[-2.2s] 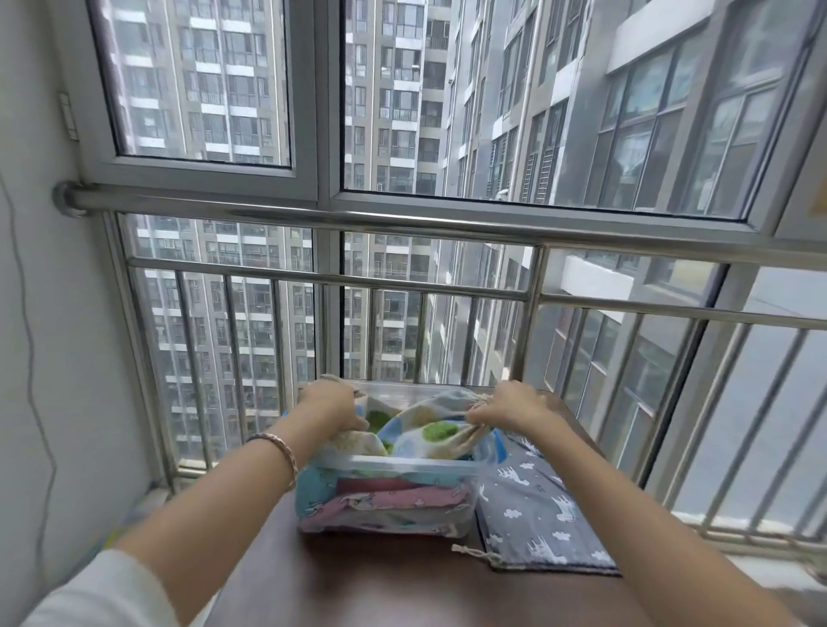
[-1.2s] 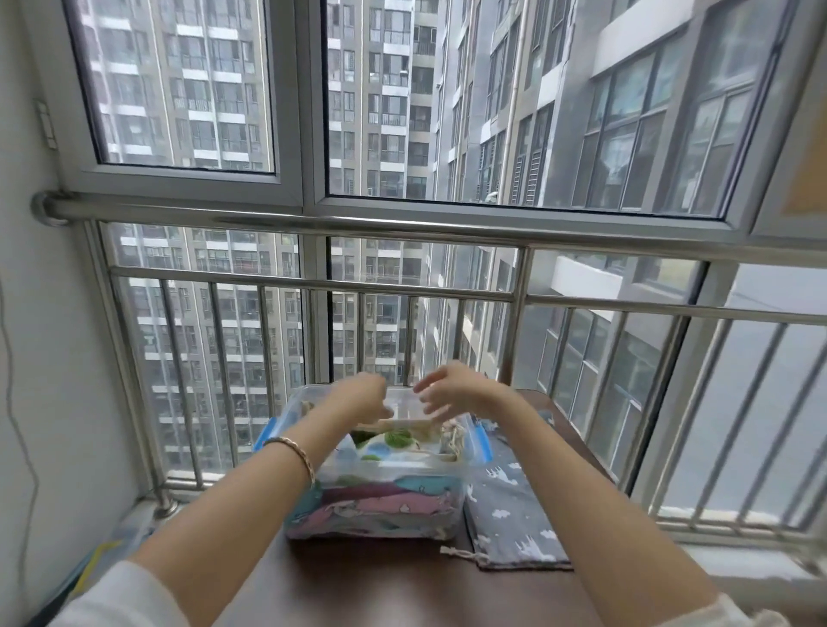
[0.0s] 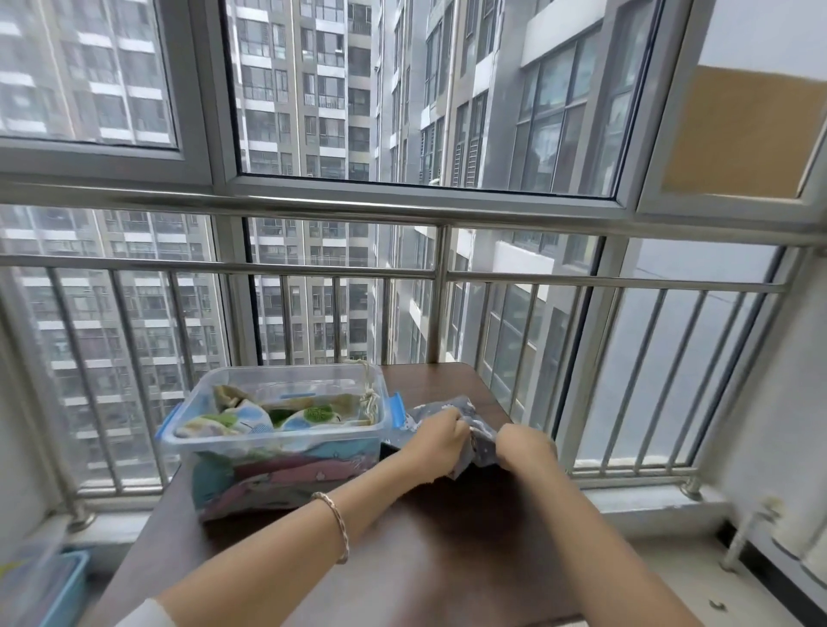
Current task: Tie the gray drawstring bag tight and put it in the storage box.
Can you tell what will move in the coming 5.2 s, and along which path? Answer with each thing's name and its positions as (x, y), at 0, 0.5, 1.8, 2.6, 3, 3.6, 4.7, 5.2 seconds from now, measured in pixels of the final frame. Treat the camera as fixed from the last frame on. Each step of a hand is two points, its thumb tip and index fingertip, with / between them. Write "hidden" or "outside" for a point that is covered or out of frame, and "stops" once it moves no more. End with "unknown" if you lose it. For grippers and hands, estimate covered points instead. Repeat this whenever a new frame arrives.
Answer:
gray unicorn drawstring bag: (465, 437) (428, 427) (329, 443) (295, 449) (304, 446) (300, 440) (320, 439) (334, 444)
left hand: (457, 424)/(458, 442) (406, 335)/(416, 349) (315, 285)/(338, 277) (364, 273)/(371, 277) (378, 287)/(394, 297) (391, 316)/(385, 355) (375, 326)/(378, 337) (340, 341)/(347, 335)
right hand: (513, 462)/(512, 450) (501, 326)/(492, 324) (402, 306)/(382, 363) (350, 319)/(348, 348) (340, 338)/(351, 350) (378, 328)/(370, 349) (451, 297)/(435, 300) (409, 306)/(410, 322)

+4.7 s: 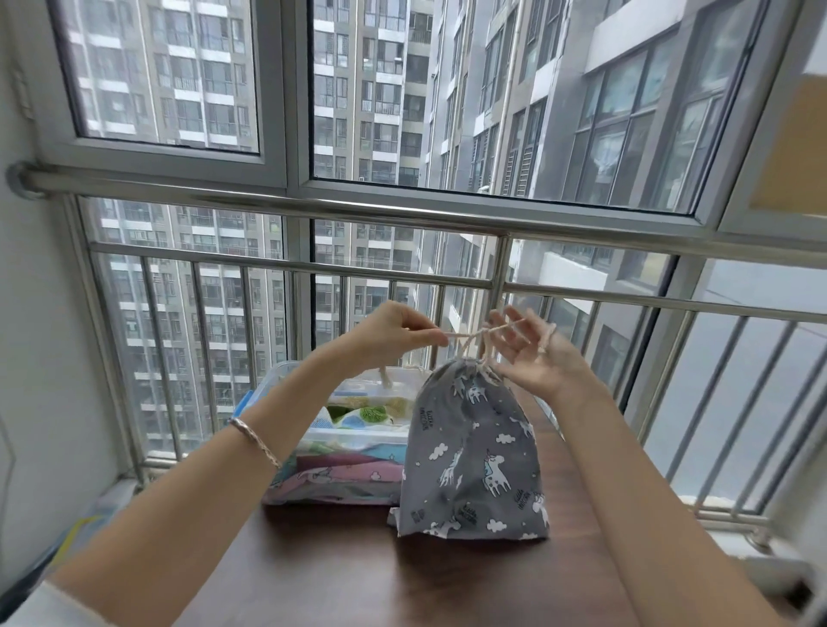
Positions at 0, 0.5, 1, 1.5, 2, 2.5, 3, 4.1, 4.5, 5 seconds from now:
gray unicorn drawstring bag: (472, 456) (481, 467) (474, 472) (465, 468) (471, 466) (473, 464) (469, 462) (474, 470) (468, 471) (478, 473)
left hand: (445, 335)/(446, 345) (409, 346)/(414, 341) (434, 329)/(433, 320) (474, 320)/(468, 352) (474, 359)/(469, 376) (464, 363)/(451, 372) (465, 347)/(459, 362) (452, 358)/(449, 355) (462, 359)/(462, 350) (459, 380)/(447, 364)
right hand: (520, 311)/(505, 313) (475, 317)/(477, 333) (459, 380)/(468, 394) (446, 339)/(442, 360) (455, 346)/(460, 351) (464, 359)/(460, 373) (458, 358)/(473, 335) (478, 346)/(482, 376) (463, 394)/(467, 397) (458, 378)/(450, 372)

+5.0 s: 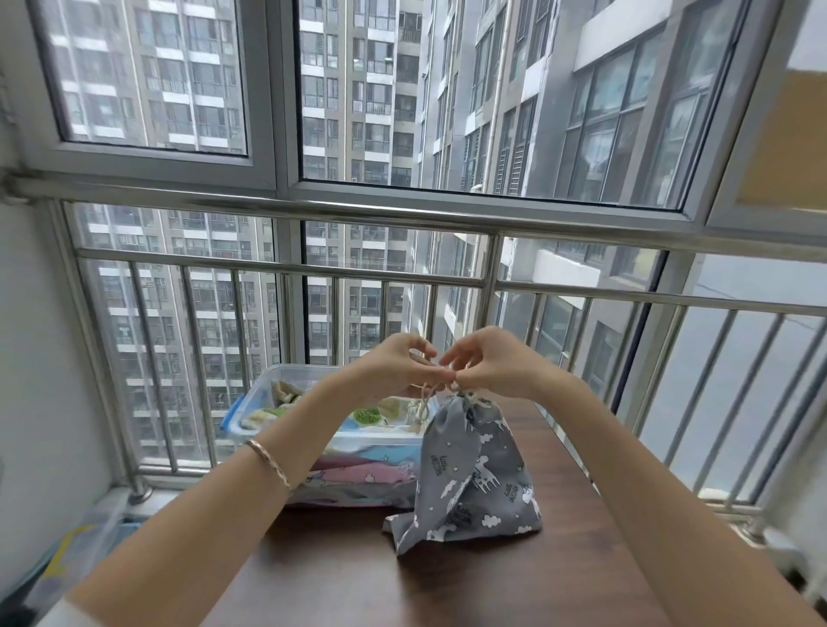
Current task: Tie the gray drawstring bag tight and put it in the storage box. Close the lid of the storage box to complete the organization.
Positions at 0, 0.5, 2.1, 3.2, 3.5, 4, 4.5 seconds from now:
gray unicorn drawstring bag: (472, 472) (464, 466) (380, 280) (342, 426) (361, 435) stops
left hand: (451, 380)/(439, 363) (455, 360)/(455, 372) (303, 333)/(337, 345) (307, 430)/(329, 399) (329, 442)/(352, 415) (310, 332)/(306, 340) (292, 400)/(277, 398)
right hand: (450, 378)/(442, 372) (456, 369)/(457, 362) (459, 177)/(451, 200) (377, 442)/(357, 441) unknown

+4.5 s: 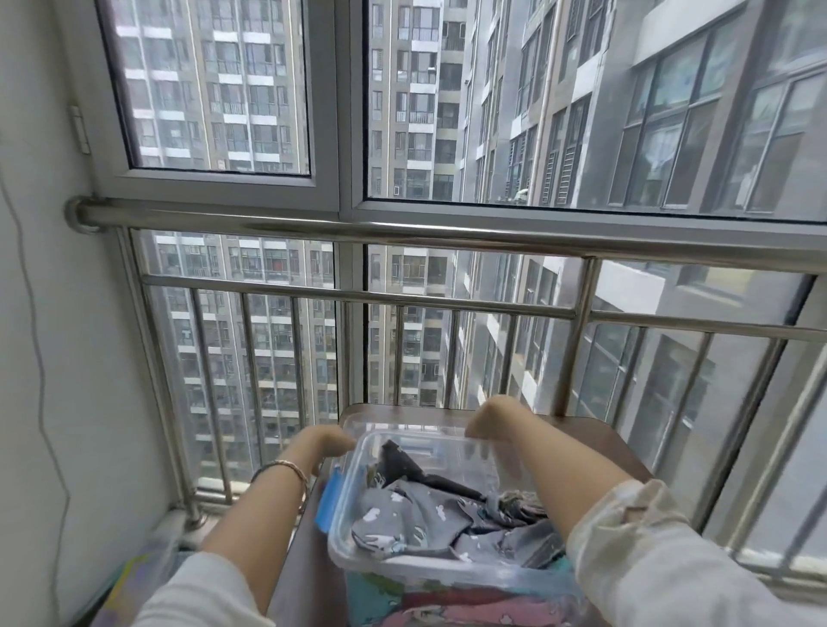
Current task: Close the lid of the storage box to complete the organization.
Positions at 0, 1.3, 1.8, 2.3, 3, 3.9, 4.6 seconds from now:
clear lid with blue handle: (416, 447) (522, 365) (481, 497) (473, 510) (476, 510) (471, 506) (498, 516)
clear plastic storage box: (452, 562) (452, 562) (452, 562) (452, 562) (477, 603) (473, 591) (500, 608)
left hand: (358, 453)/(340, 446) (422, 321)/(388, 271) (412, 472)/(382, 416) (389, 490)/(364, 449) (381, 485)/(364, 434) (355, 470)/(363, 443) (381, 480)/(374, 432)
right hand: (472, 445)/(483, 441) (657, 349)/(637, 316) (553, 441)/(544, 454) (566, 500)/(547, 458) (578, 494)/(545, 451) (570, 462)/(555, 439) (616, 476)/(600, 474)

